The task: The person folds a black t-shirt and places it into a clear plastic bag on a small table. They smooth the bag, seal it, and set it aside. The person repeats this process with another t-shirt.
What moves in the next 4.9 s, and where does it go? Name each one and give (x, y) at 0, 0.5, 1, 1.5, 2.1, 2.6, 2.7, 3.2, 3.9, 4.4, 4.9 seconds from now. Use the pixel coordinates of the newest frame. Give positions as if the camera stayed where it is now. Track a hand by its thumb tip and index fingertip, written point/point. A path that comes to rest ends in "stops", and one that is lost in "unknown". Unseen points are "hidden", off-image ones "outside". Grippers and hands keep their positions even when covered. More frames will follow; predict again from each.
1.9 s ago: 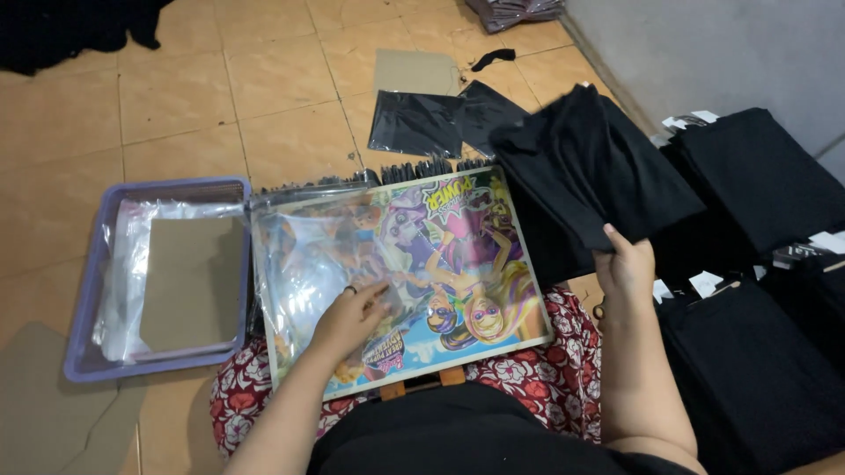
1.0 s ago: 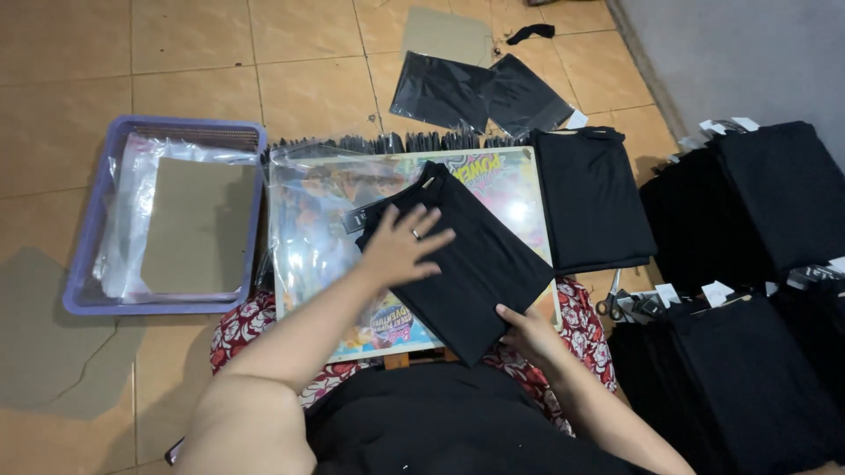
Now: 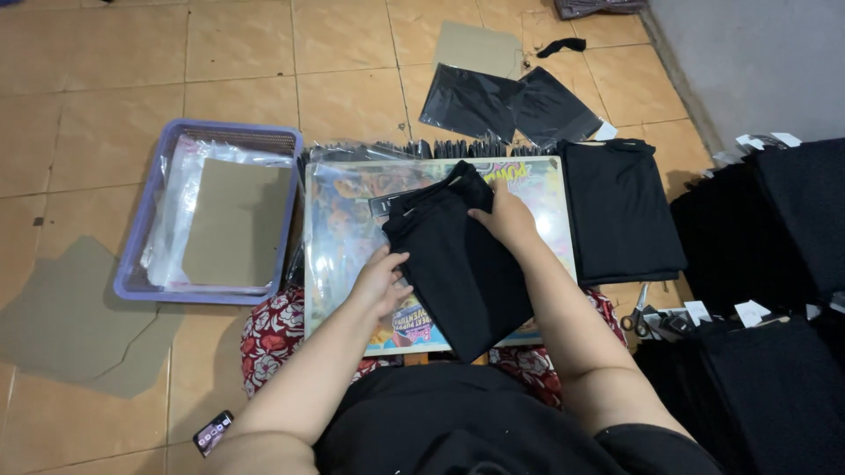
folded black t-shirt: (462, 261) (470, 255) (499, 250) (510, 269) (485, 290) (524, 264) (573, 250) (603, 267) (549, 301) (511, 328) (478, 308)
clear plastic bag: (354, 224) (354, 224) (370, 238) (370, 240) (368, 241) (368, 236) (370, 237) (370, 232) (379, 234) (379, 235) (402, 248)
left hand: (413, 247)/(389, 239) (423, 225)/(411, 219) (417, 214)/(412, 179) (455, 236)/(461, 224) (442, 225)/(447, 223) (428, 256)/(432, 251) (419, 285)/(419, 259) (419, 279)/(407, 261) (425, 261)/(424, 262) (440, 248)/(442, 246) (491, 253)/(487, 251)
right hand: (469, 214)/(491, 189) (446, 223)/(444, 218) (493, 212)/(489, 203) (512, 229)/(505, 217) (478, 252)/(472, 247) (525, 223)/(531, 205) (582, 206)/(577, 199) (595, 239)/(589, 243) (533, 256)/(525, 245) (477, 284)/(474, 278) (468, 259)/(465, 257)

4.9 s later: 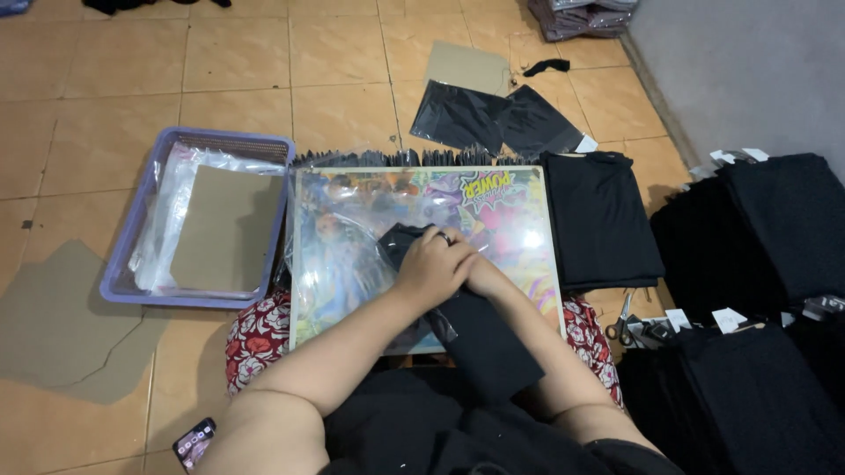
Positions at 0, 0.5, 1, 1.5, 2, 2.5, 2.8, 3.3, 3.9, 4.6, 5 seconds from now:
folded black t-shirt: (465, 314) (454, 254) (457, 252) (441, 256) (451, 253) (445, 256) (446, 256) (437, 255) (428, 257) (427, 266) (432, 285)
clear plastic bag: (389, 251) (442, 201) (422, 215) (422, 217) (425, 224) (419, 223) (423, 222) (411, 222) (412, 215) (417, 217) (429, 236)
left hand: (475, 256)/(471, 254) (446, 256)/(426, 230) (421, 261)/(428, 240) (391, 246)/(406, 255) (402, 252)/(385, 244) (382, 230)/(374, 235) (376, 240)/(382, 238) (388, 227)/(378, 231) (369, 232)/(372, 224) (368, 254)/(359, 249) (367, 316)/(369, 313)
right hand: (456, 266)/(453, 264) (456, 206)/(468, 201) (423, 215)/(444, 197) (435, 228)/(427, 191) (444, 261)/(442, 229) (410, 252)/(408, 220) (401, 238)/(406, 232) (400, 243)/(383, 230) (419, 306)/(400, 276) (485, 257)/(480, 255) (494, 299)/(484, 293)

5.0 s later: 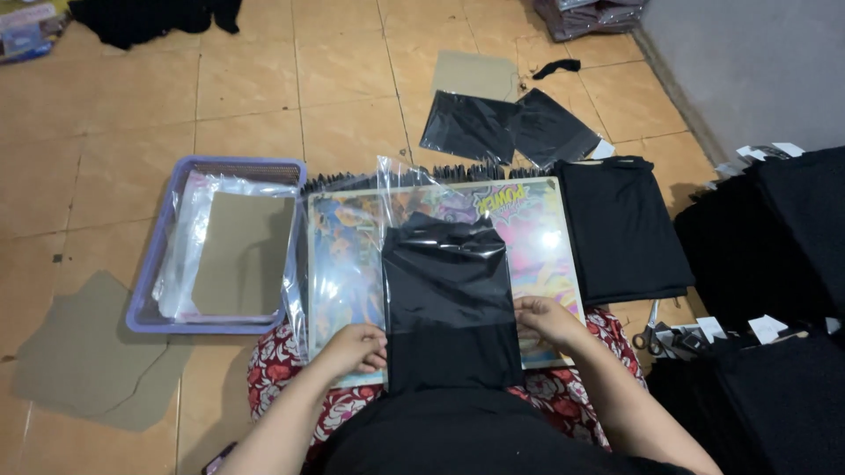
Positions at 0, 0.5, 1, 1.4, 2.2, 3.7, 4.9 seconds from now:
folded black t-shirt: (449, 306) (450, 307) (435, 226) (432, 231) (441, 256) (447, 259) (441, 253)
clear plastic bag: (444, 257) (446, 262) (435, 234) (434, 239) (442, 258) stops
left hand: (385, 342)/(387, 337) (383, 346)/(388, 348) (390, 322)/(390, 325) (424, 328)/(411, 316) (477, 351)/(475, 344) (406, 239)/(374, 206) (399, 249)/(362, 203)
right hand: (512, 318)/(502, 312) (514, 331)/(511, 329) (503, 302)/(498, 304) (523, 289)/(516, 282) (408, 240)/(412, 207) (410, 225)/(428, 198) (408, 234)/(419, 183)

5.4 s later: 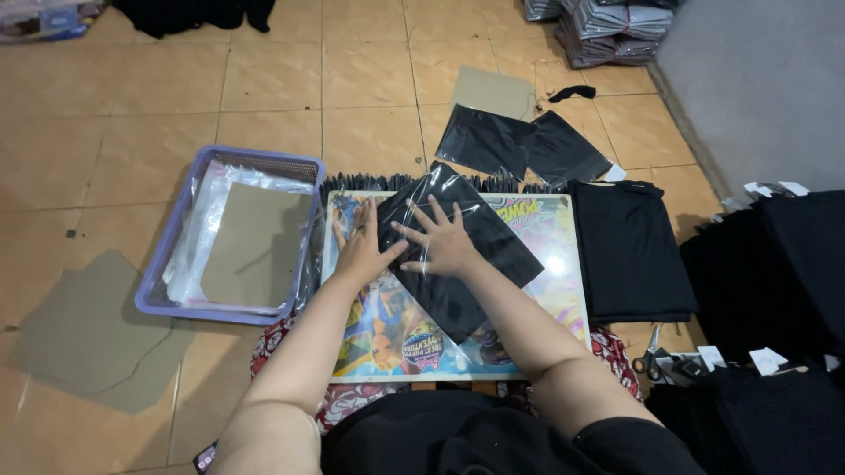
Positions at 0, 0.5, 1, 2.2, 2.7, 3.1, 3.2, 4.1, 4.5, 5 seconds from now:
folded black t-shirt: (457, 251) (447, 248) (449, 256) (448, 281) (449, 241) (450, 242) (451, 242) (457, 246) (457, 260) (458, 263)
clear plastic bag: (457, 253) (451, 257) (454, 262) (448, 291) (450, 252) (453, 251) (453, 251) (459, 255) (457, 264) (461, 267)
left hand: (409, 242)/(375, 199) (430, 248)/(419, 206) (423, 305)/(410, 322) (396, 361)/(395, 369) (402, 326)/(388, 341) (440, 328)/(426, 315) (450, 338)/(441, 316) (475, 306)/(473, 309) (486, 322)/(477, 312) (436, 255)/(410, 211)
right hand: (403, 270)/(395, 227) (468, 284)/(474, 238) (552, 280)/(553, 270) (505, 358)/(519, 367) (510, 307)/(512, 320) (524, 299)/(529, 304) (524, 299)/(537, 296) (469, 293)/(463, 260) (419, 251)/(422, 209) (427, 243)/(449, 192)

